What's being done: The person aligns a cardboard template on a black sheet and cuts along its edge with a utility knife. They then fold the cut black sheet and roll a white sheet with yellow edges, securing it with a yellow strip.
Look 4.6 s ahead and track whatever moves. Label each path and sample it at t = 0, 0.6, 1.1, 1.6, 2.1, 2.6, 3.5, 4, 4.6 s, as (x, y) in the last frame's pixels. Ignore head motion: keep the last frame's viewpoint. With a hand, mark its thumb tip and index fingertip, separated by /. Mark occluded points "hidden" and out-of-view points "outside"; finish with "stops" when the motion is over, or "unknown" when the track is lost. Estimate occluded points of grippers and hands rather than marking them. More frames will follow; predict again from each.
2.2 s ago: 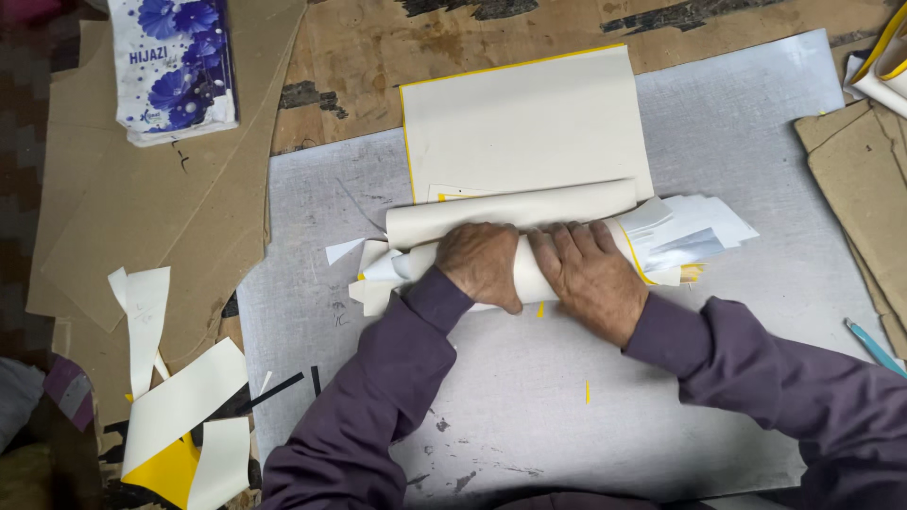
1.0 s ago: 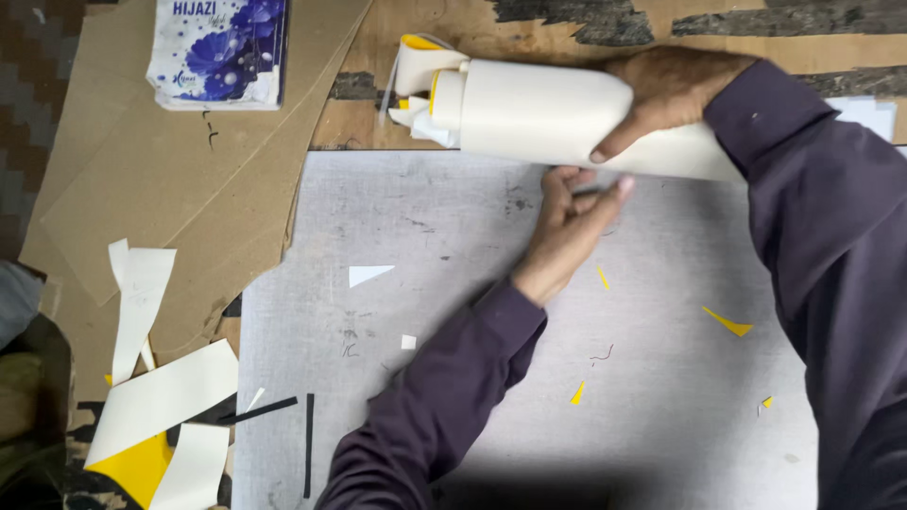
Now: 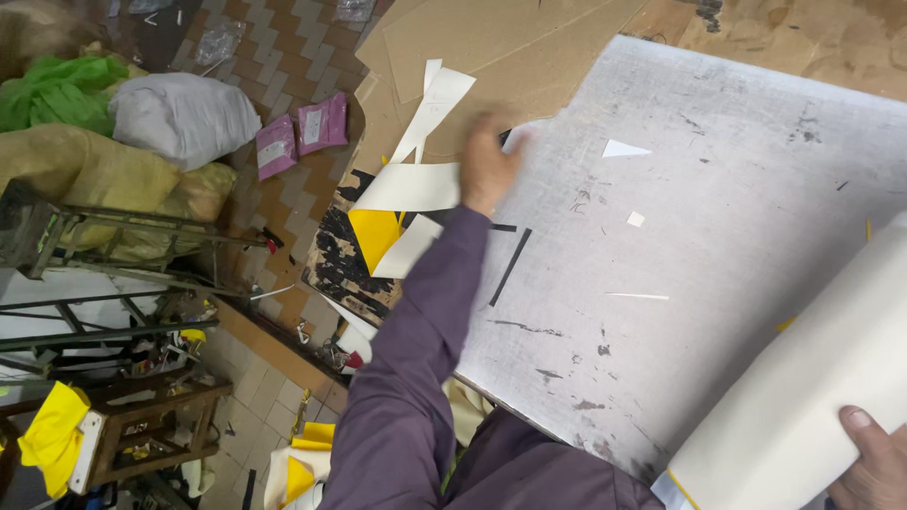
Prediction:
white sheet roll with yellow edges: (811, 382) (854, 383) outside outside outside outside outside (746, 412) (681, 374)
thin yellow strip: (419, 152) (523, 137) (782, 389) (790, 393) (713, 359) (713, 359) (713, 359) (639, 362) (791, 392)
tapered white and yellow scrap: (434, 108) (574, 91) (785, 329) (730, 217) (730, 217) (729, 197) (687, 341) (676, 337) hidden
left hand: (538, 124)/(523, 101) (543, 117)/(544, 118) (768, 307)/(788, 307) (730, 367)/(732, 352) (651, 297)/(643, 263) (692, 235)/(688, 234) (682, 388)/(679, 418) (593, 362)/(592, 333) (678, 369)/(663, 362)
right hand: (834, 411)/(876, 390) (864, 426)/(864, 385) outside outside outside outside outside (743, 444)/(742, 388) (675, 378)/(708, 362)

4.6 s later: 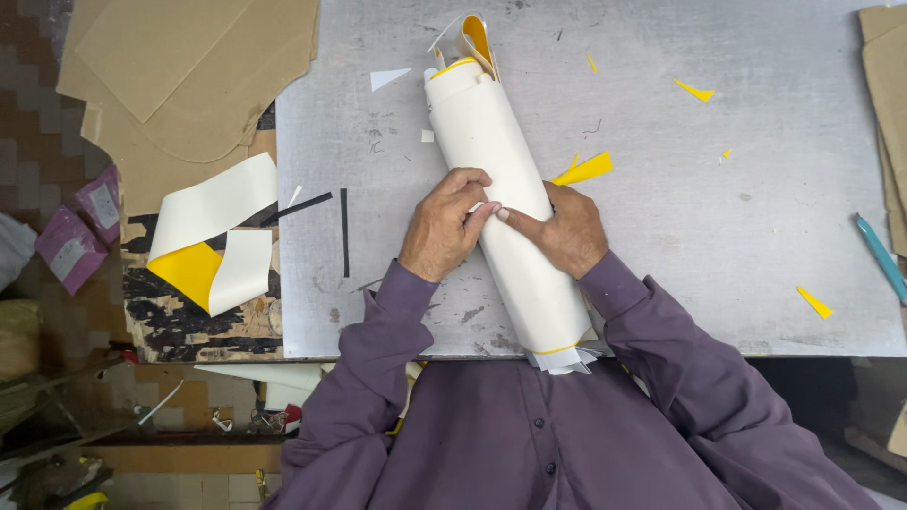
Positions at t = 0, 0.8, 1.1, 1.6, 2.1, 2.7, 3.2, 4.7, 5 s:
thin yellow strip: (570, 176) (526, 190) (519, 184) (519, 202) (519, 206) (504, 191) (502, 200) (515, 197) (526, 191)
left hand: (495, 205)/(486, 207) (518, 209)/(507, 198) (537, 208)/(525, 197) (528, 202)/(506, 210) (515, 212)/(517, 202) (502, 198)/(494, 197) (502, 200)/(495, 202) (482, 187)/(481, 178) (519, 187)/(469, 160)
right hand: (501, 216)/(524, 195) (525, 192)/(525, 186) (523, 184)/(518, 184) (525, 207)/(520, 197) (532, 206)/(525, 205) (510, 171)/(509, 164) (527, 207)/(528, 145) (550, 201)/(554, 224) (551, 210)/(546, 217)

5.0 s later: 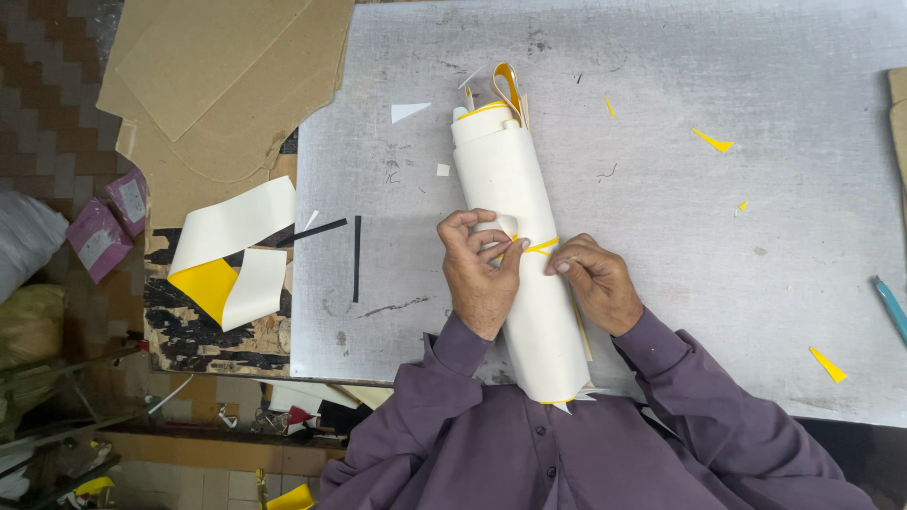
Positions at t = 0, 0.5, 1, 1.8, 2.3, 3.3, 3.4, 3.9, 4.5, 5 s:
white sheet roll with yellow edges: (520, 254) (520, 254) (520, 254) (520, 254) (520, 254) (513, 262) (512, 266) (511, 272) (656, 287) (679, 276)
thin yellow strip: (531, 246) (532, 249) (534, 251) (537, 250) (539, 246) (512, 259) stops
wide folded white and yellow offcut: (230, 252) (230, 252) (230, 252) (230, 252) (230, 252) (230, 252) (235, 259) (146, 267) (781, 18) outside
left hand: (524, 241)/(477, 213) (524, 243)/(507, 198) (529, 254)/(504, 229) (537, 268)/(527, 247) (528, 256)/(528, 245) (219, 274)/(141, 257) (194, 264)/(167, 246) (86, 245)/(88, 227) (667, 29)/outside outside
right hand: (556, 264)/(550, 270) (538, 254)/(532, 242) (538, 239)/(538, 236) (542, 250)/(532, 250) (546, 249)/(534, 251) (506, 321)/(555, 242) (507, 322)/(554, 244) (507, 318)/(549, 246) (656, 334)/(700, 268) (690, 339)/(710, 266)

